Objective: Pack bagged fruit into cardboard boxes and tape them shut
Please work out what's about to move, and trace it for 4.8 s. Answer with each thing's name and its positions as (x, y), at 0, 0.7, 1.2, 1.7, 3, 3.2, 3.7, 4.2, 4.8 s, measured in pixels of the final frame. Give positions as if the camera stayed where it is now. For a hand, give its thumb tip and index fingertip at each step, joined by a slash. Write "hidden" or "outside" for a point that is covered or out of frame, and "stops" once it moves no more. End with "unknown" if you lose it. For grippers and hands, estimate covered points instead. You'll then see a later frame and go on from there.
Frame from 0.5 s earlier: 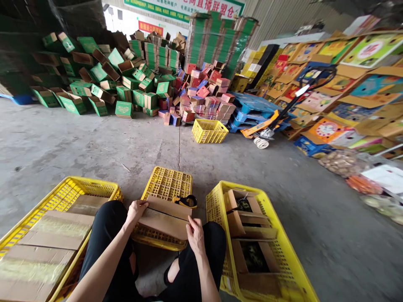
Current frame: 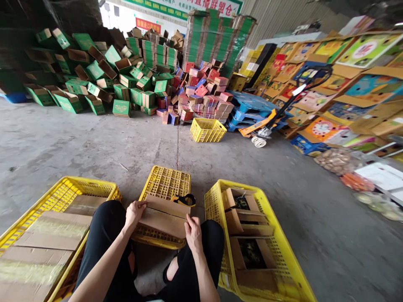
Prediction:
left hand: (144, 204)/(146, 203) (144, 204)/(146, 203) (144, 204)/(143, 201) (148, 205)/(146, 204) (146, 212)/(145, 206) (146, 211)/(144, 205) (146, 213)/(144, 208) stops
right hand: (187, 221)/(185, 213) (187, 220)/(185, 214) (186, 221)/(185, 214) (186, 217)/(186, 213) (184, 214)/(182, 213) (182, 214)/(186, 214) (177, 212)/(182, 211) (183, 213)/(187, 212) (179, 212)/(188, 209)

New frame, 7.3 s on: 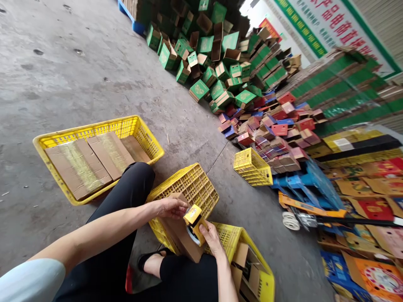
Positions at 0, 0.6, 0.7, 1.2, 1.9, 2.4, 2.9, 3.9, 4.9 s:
right hand: (200, 225)/(193, 224) (200, 224)/(194, 224) (200, 224)/(194, 224) (199, 223)/(194, 224) (200, 224)/(195, 225) (199, 222)/(193, 223) (199, 222)/(193, 223) (195, 219)/(195, 228) (192, 220)/(196, 229)

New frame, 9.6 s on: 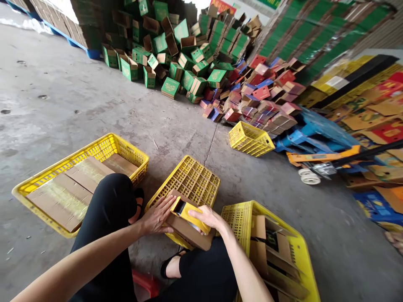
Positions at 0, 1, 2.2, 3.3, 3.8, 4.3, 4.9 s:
yellow tape dispenser: (191, 215) (193, 217) (190, 218) (196, 222) (196, 223) (197, 226) (200, 232)
left hand: (174, 233)/(178, 201) (176, 232)/(182, 201) (168, 222)/(181, 202) (176, 230)/(187, 201) (177, 233)/(187, 202) (177, 235)/(189, 205) (177, 236)/(190, 207)
right hand: (189, 211)/(194, 220) (191, 214)/(197, 221) (188, 211)/(189, 220) (196, 215)/(196, 225) (197, 217)/(199, 229) (198, 220)/(200, 231) (201, 226)/(204, 238)

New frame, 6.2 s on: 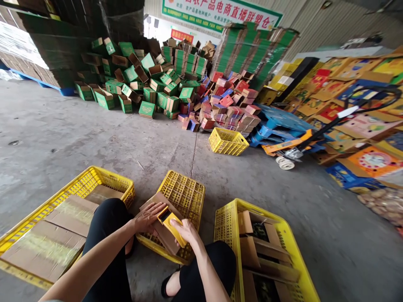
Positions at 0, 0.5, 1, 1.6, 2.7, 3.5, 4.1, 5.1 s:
yellow tape dispenser: (173, 225) (172, 226) (174, 228) (174, 229) (177, 234) (177, 235) (178, 237) (178, 240)
left hand: (157, 233)/(166, 209) (155, 235)/(166, 210) (156, 236)/(168, 212) (156, 235)/(168, 213) (159, 240)/(173, 216) stops
right hand: (172, 219)/(174, 230) (172, 222)/(174, 233) (174, 223)/(176, 234) (174, 224)/(176, 233) (177, 229)/(179, 238) (177, 230)/(180, 242) (176, 232)/(178, 242) (178, 233)/(180, 246)

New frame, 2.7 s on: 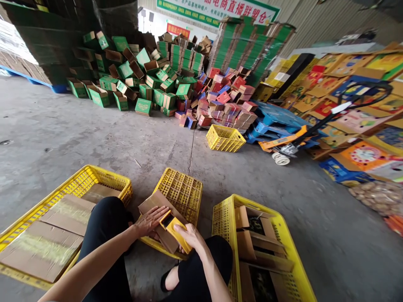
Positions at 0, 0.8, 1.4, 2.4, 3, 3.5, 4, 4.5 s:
yellow tape dispenser: (176, 230) (175, 231) (177, 232) (177, 235) (182, 240) (179, 234) (182, 240) (184, 244)
left hand: (158, 236)/(171, 212) (158, 235)/(169, 214) (160, 238)/(169, 214) (159, 236)/(169, 214) (158, 242)/(172, 217) (160, 236)/(173, 214) (162, 241)/(173, 217) (163, 245)/(176, 223)
right hand: (175, 224)/(178, 234) (175, 226)/(178, 237) (174, 228)/(176, 237) (176, 229)/(178, 242) (181, 234)/(184, 244) (179, 229)/(181, 240) (181, 234)/(183, 247) (183, 237)/(184, 248)

